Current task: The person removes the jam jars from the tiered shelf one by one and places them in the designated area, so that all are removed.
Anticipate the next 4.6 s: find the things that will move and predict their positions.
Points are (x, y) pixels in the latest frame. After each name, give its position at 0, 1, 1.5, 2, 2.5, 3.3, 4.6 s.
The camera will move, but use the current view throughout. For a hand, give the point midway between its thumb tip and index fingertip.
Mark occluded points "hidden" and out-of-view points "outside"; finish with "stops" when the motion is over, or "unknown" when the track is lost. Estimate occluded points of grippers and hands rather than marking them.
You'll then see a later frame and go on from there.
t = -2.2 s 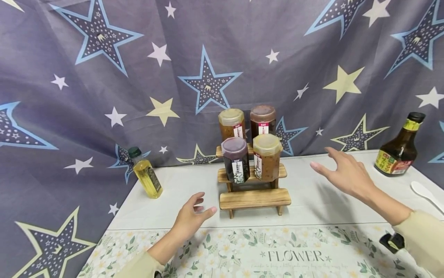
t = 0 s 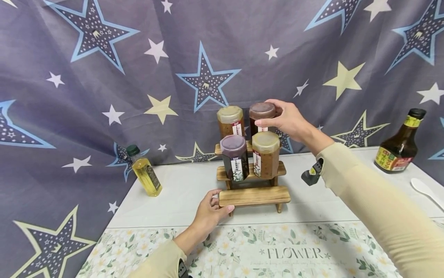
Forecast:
dark red jam jar: (262, 119) (306, 123) (318, 139) (319, 162) (316, 169) (316, 169) (317, 174)
right hand: (253, 114) (297, 112) (309, 129) (311, 152) (308, 160) (308, 160) (285, 116)

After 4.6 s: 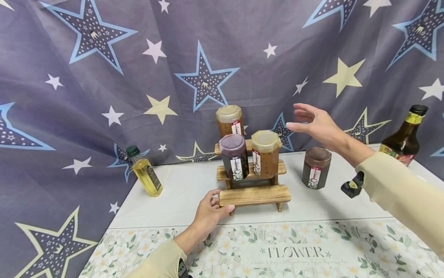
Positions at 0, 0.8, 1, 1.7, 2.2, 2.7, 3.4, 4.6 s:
amber jam jar with yellowish lid: (230, 122) (230, 122) (230, 122) (230, 121) (229, 122) (230, 121) (255, 105) (319, 118)

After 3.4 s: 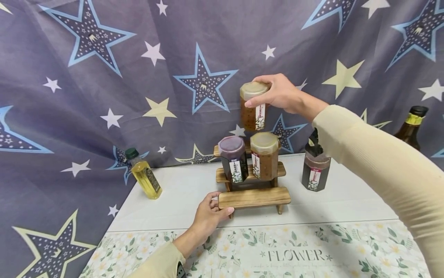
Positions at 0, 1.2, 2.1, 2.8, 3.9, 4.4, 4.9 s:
amber jam jar with yellowish lid: (254, 107) (319, 119) (360, 134) (359, 157) (354, 170) stops
right hand: (242, 95) (310, 107) (352, 120) (353, 142) (346, 157) (348, 155) (348, 131)

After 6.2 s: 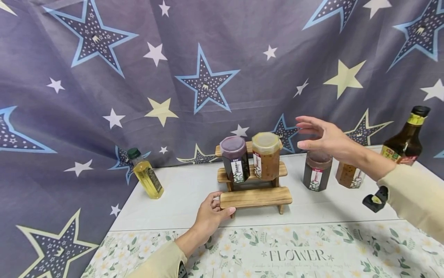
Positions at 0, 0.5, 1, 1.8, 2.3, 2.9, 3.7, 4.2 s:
orange jam jar with yellowish lid: (266, 156) (266, 156) (266, 156) (268, 155) (292, 144) (315, 159) (328, 186) (329, 192)
right hand: (291, 132) (263, 137) (254, 144) (255, 142) (281, 130) (304, 144) (317, 172) (318, 178)

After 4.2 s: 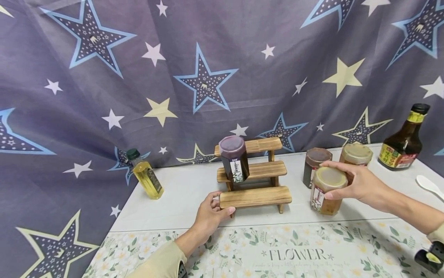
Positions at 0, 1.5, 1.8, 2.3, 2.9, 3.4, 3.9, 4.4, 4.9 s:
right hand: (317, 177) (318, 180) (319, 175) (308, 158) (272, 147) (245, 146) (227, 142) (221, 149) (221, 150)

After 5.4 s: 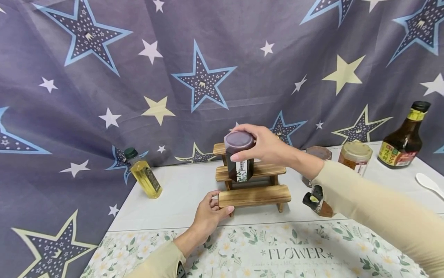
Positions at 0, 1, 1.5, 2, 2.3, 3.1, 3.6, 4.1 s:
dark purple jam jar: (239, 156) (291, 136) (319, 137) (356, 144) (374, 153) (379, 179) (373, 190) (372, 191)
right hand: (227, 145) (280, 123) (309, 124) (346, 129) (365, 135) (367, 163) (363, 175) (362, 176)

